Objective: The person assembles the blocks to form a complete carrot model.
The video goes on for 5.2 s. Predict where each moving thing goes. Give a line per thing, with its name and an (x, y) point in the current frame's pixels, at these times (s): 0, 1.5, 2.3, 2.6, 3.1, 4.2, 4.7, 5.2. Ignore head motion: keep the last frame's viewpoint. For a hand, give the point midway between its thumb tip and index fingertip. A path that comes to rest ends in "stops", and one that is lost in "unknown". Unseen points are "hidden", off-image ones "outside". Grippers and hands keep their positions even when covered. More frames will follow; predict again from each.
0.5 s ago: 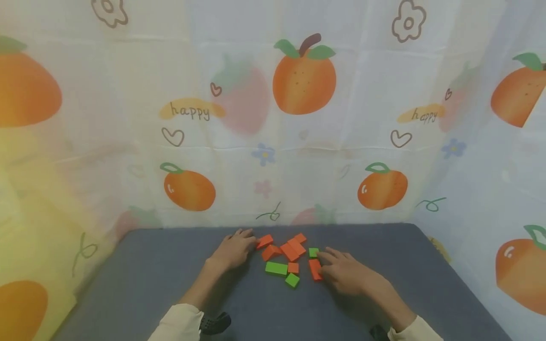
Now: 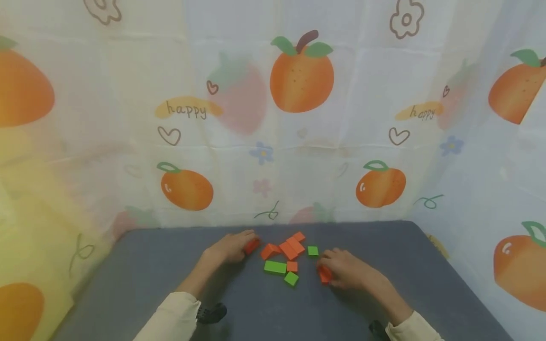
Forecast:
orange rectangular block: (252, 245) (264, 322) (265, 322) (265, 322) (265, 318) hidden hidden hidden
orange rectangular block: (324, 274) (278, 323) (276, 323) (276, 324) (283, 326) stops
orange rectangular block: (295, 245) (295, 245) (295, 245) (295, 245) (294, 246) (304, 311) (297, 325) (297, 325)
left hand: (246, 245) (267, 316) (269, 313) (270, 314) outside outside stops
right hand: (318, 275) (264, 308) (264, 310) (265, 301) (292, 249) (292, 309) (281, 320) (277, 317)

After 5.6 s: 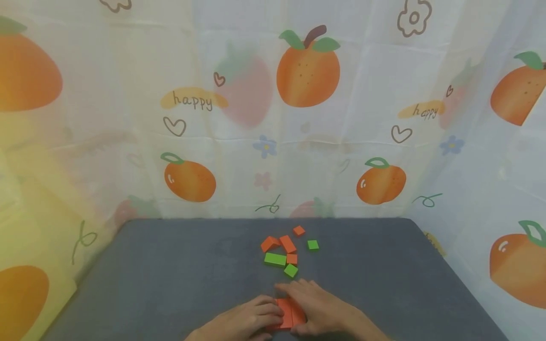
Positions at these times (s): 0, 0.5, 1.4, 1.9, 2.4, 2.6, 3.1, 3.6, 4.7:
small orange square block: (299, 230) (299, 230) (323, 232) (327, 237) (326, 259) (312, 288) (282, 339) stops
small orange square block: (292, 259) (292, 259) (292, 259) (292, 259) (292, 259) (292, 259) (292, 259) (292, 259) (313, 267)
right hand: (275, 306) (275, 303) (320, 235) (324, 241) (321, 263) (307, 294) (274, 334) (270, 333) (308, 268)

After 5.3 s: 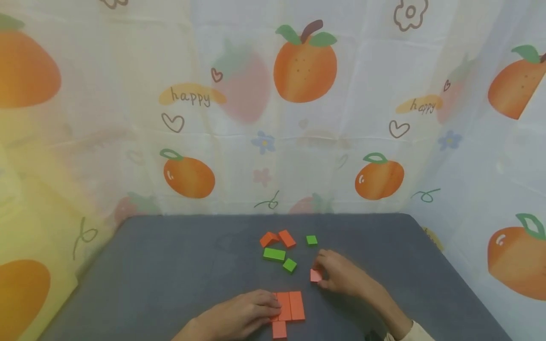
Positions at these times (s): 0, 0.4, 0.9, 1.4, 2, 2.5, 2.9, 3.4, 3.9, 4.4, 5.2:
orange rectangular block: (287, 239) (287, 239) (287, 239) (287, 239) (295, 265) (304, 293) (295, 313) outside outside hidden hidden
small orange square block: (316, 276) (297, 328) stops
orange triangular block: (269, 239) (269, 239) (269, 239) (269, 239) (269, 239) (269, 239) (269, 239) (269, 239) (269, 239) (266, 241) (306, 254)
right hand: (310, 278) (290, 331) (286, 328) (287, 253) (298, 257) (297, 298) outside (272, 331) (268, 307) (268, 241) (301, 255)

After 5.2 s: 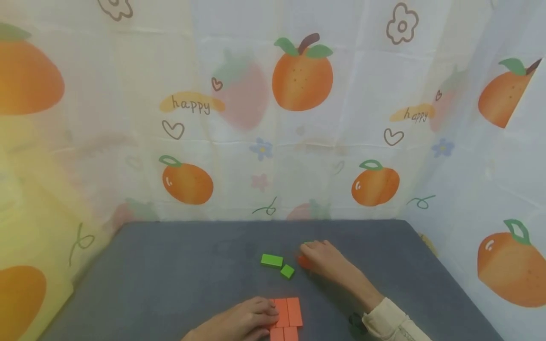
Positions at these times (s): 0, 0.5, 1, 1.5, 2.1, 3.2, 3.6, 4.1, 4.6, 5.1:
orange triangular block: (304, 260) (310, 268) (295, 330) hidden hidden hidden hidden hidden hidden hidden
green rectangular block: (272, 260) (272, 260) (272, 260) (272, 260) (272, 260) (317, 259) (319, 262) (280, 289) stops
right hand: (299, 261) (305, 270) (287, 329) outside outside (307, 263) (314, 265) (279, 290) (281, 292) (288, 265)

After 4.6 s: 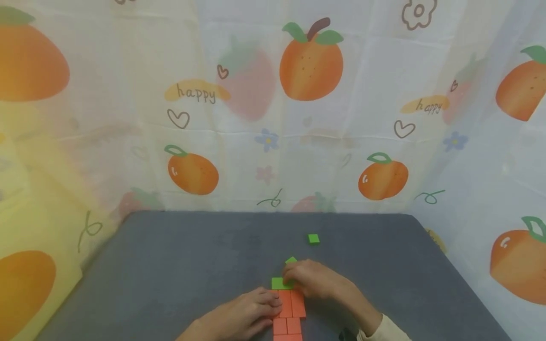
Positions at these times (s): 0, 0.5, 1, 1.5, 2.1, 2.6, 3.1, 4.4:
small green square block: (291, 260) (292, 263) (309, 261) (299, 273) stops
small green square block: (313, 239) (313, 239) (313, 239) (313, 239) (313, 239) (313, 239) (313, 239) (278, 244)
left hand: (274, 316) (274, 316) (273, 317) (274, 317) (274, 317) (274, 315) (275, 316) (274, 247)
right hand: (285, 285) (293, 258) (303, 263) (293, 273) (291, 276) (296, 282) (296, 300) (297, 301)

